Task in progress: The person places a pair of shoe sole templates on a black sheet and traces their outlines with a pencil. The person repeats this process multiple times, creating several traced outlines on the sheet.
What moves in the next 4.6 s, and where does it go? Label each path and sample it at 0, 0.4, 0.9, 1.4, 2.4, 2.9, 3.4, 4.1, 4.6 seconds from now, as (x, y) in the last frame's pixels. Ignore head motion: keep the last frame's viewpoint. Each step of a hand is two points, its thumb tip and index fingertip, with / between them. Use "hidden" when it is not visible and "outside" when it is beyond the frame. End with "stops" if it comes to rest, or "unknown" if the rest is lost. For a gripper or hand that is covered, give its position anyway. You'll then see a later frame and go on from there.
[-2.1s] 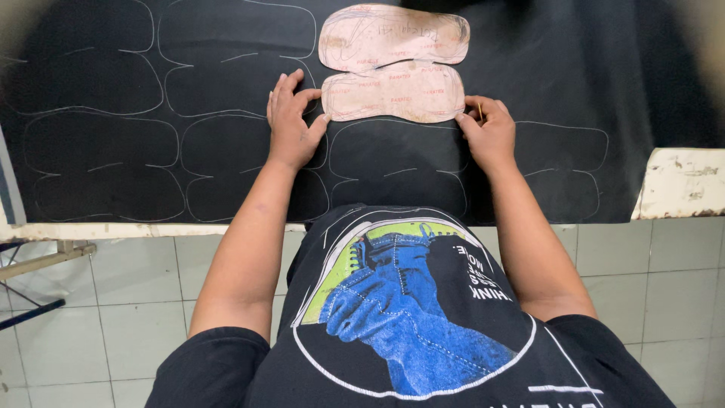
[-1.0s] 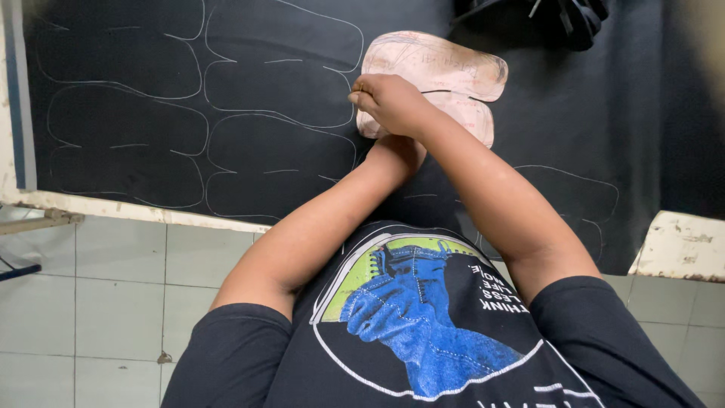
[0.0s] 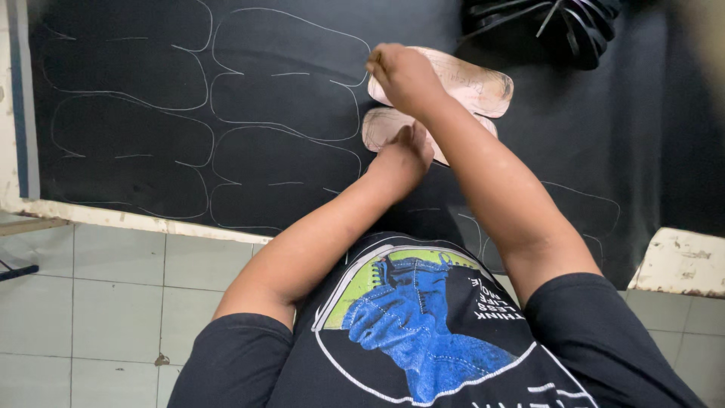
joined pair of pink shoe sole templates: (436, 105) (436, 106) (431, 108) (429, 107) (430, 105) (432, 106) (431, 107) (428, 106) (414, 102)
thin yellow pencil: hidden hidden (509, 78) (481, 114) hidden hidden (442, 106) (437, 105) hidden
left hand: (419, 156)/(419, 144) (421, 161)/(421, 147) (413, 160)/(418, 143) (406, 161)/(416, 142) (418, 116)/(410, 122) (413, 96)/(413, 121) (400, 137)/(410, 126) (395, 140)/(408, 128) (382, 135)/(396, 124)
right hand: (369, 66)/(374, 64) (424, 35)/(431, 34) (517, 67)/(517, 72) (483, 108)/(485, 108) (426, 160)/(427, 155) (368, 149)/(364, 139) (456, 102)/(451, 102) (444, 97)/(447, 98) (480, 131)/(480, 125)

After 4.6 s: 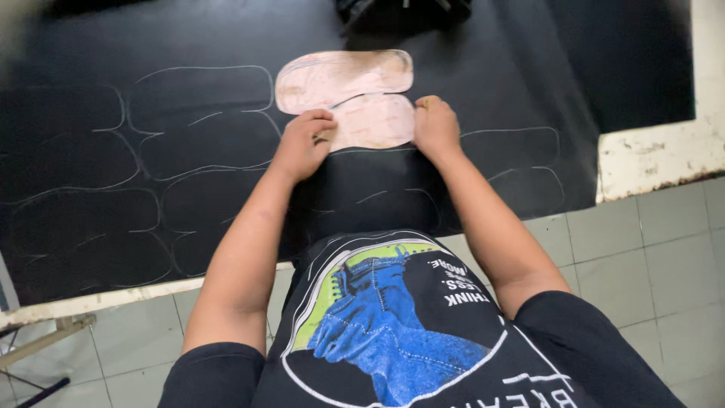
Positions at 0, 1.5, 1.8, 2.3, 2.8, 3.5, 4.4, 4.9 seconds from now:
joined pair of pink shoe sole templates: (346, 99) (452, 85) (449, 88) (457, 83) (463, 78) stops
thin yellow pencil: hidden hidden hidden (529, 100) (536, 100) (542, 98) stops
large black sheet: (312, 142) (388, 117) (395, 117) (412, 126) stops
left hand: (325, 141)/(335, 126) (413, 142)/(399, 112) (409, 143)/(397, 116) (414, 140)/(394, 116) (412, 137)/(405, 114) stops
right hand: (420, 103)/(419, 98) (627, 75)/(671, 66) (638, 68)/(651, 67) (515, 111)/(522, 95) (520, 115)/(524, 87) stops

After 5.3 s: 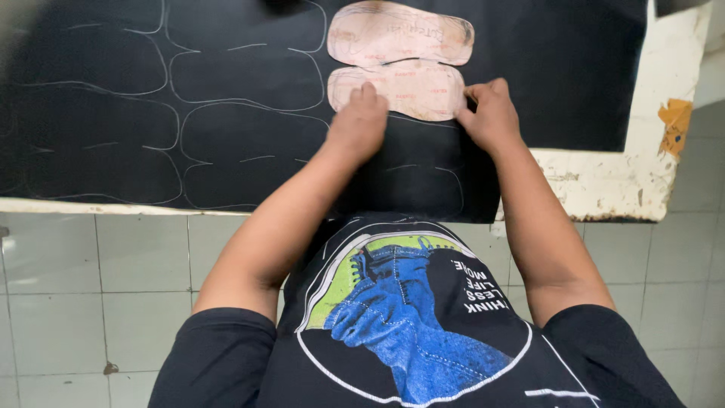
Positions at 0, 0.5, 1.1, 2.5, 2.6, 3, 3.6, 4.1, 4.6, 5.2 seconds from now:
joined pair of pink shoe sole templates: (399, 62) (403, 59) (405, 58) (405, 57) (405, 58) (404, 57) (405, 60) (406, 62) (411, 61) (421, 59)
thin yellow pencil: (419, 100) (338, 90) hidden hidden hidden outside (488, 28) (456, 63) (477, 115) (448, 100)
left hand: (375, 113)/(374, 106) (387, 120)/(386, 103) (393, 108)/(384, 92) (381, 117)/(389, 91) (382, 118)/(389, 91) (382, 118)/(391, 90) (379, 122)/(391, 94) (379, 122)/(391, 96) (393, 101)/(397, 98) (400, 49)/(393, 84)
right hand: (459, 112)/(467, 95) (333, 82)/(336, 80) (352, 47)/(358, 46) outside outside outside (489, 24)/(489, 26) (461, 57)/(459, 58) (473, 116)/(474, 114) (373, 106)/(369, 98)

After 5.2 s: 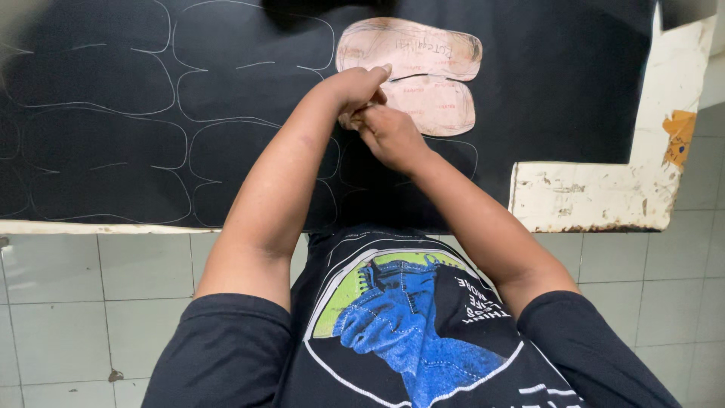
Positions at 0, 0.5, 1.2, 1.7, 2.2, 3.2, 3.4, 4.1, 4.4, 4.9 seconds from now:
joined pair of pink shoe sole templates: (408, 77) (405, 76) (401, 79) (385, 75) (504, 94) (493, 95) (494, 95) (496, 100) stops
thin yellow pencil: (433, 121) (407, 109) (434, 71) (511, 104) (579, 133) (558, 144) (560, 143) (566, 144) stops
left hand: (387, 69)/(381, 100) (377, 109)/(380, 109) (367, 120)/(376, 106) (350, 114)/(359, 102) (400, 130)/(400, 112) (425, 138)/(425, 111) (420, 134)/(426, 112) (427, 141)/(430, 123) stops
right hand: (361, 127)/(356, 120) (407, 109)/(406, 104) (433, 66)/(435, 66) (451, 104)/(451, 107) (553, 136)/(565, 125) (538, 150)/(550, 129) (538, 151)/(551, 128) (545, 150)/(555, 131) (545, 150)/(555, 133) (543, 155)/(555, 137)

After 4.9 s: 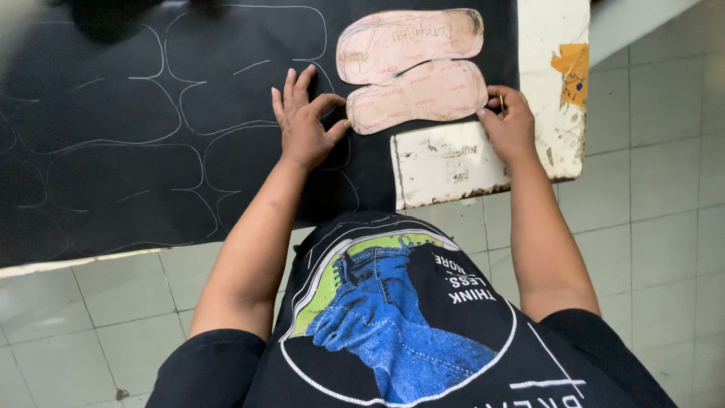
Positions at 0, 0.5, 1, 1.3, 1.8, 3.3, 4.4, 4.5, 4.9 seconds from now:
joined pair of pink shoe sole templates: (412, 68) (416, 62) (403, 55) (399, 54) (400, 53) (414, 45) (425, 45) stops
thin yellow pencil: (502, 103) (502, 97) (495, 85) (491, 85) (490, 82) hidden hidden hidden hidden
left hand: (350, 126)/(342, 107) (354, 123)/(350, 109) (346, 121)/(322, 98) (345, 123)/(324, 96) (346, 121)/(335, 94) (413, 118)/(412, 105) (424, 95)/(410, 78) (423, 105)/(423, 89) (416, 113)/(424, 90)
right hand: (481, 114)/(490, 93) (485, 103)/(493, 87) (474, 93)/(481, 76) (470, 92)/(476, 74) (473, 91)/(477, 73) (351, 86)/(352, 81) (363, 43)/(365, 38) (348, 33)/(350, 28) outside

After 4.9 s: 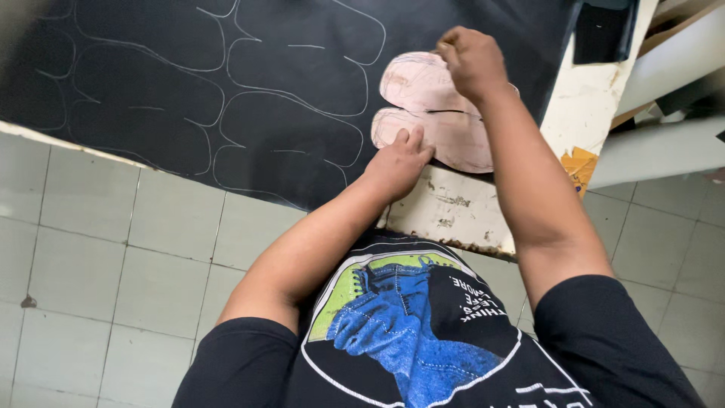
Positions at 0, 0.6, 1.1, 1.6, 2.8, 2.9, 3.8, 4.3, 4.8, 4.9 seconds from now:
joined pair of pink shoe sole templates: (442, 112) (438, 111) (439, 110) (440, 112) (445, 115) (443, 114) (439, 107) (426, 114) (358, 118) (357, 119)
thin yellow pencil: hidden (513, 113) (491, 120) (490, 173) (466, 127) (457, 115) (520, 136) (496, 152) (527, 114) (530, 105)
left hand: (415, 164)/(430, 148) (402, 165)/(425, 144) (405, 161)/(425, 144) (430, 146)/(426, 145) (414, 147)/(424, 140) (410, 150)/(422, 139) (402, 141)/(405, 124) (371, 136)/(371, 121) (309, 158)/(308, 151) (304, 159)/(304, 154)
right hand: (441, 44)/(444, 44) (517, 110)/(518, 110) (497, 120)/(495, 120) (488, 176)/(490, 173) (464, 125)/(460, 129) (460, 111)/(457, 113) (511, 136)/(500, 135) (487, 153)/(491, 140) (537, 99)/(521, 109) (521, 103)/(519, 104)

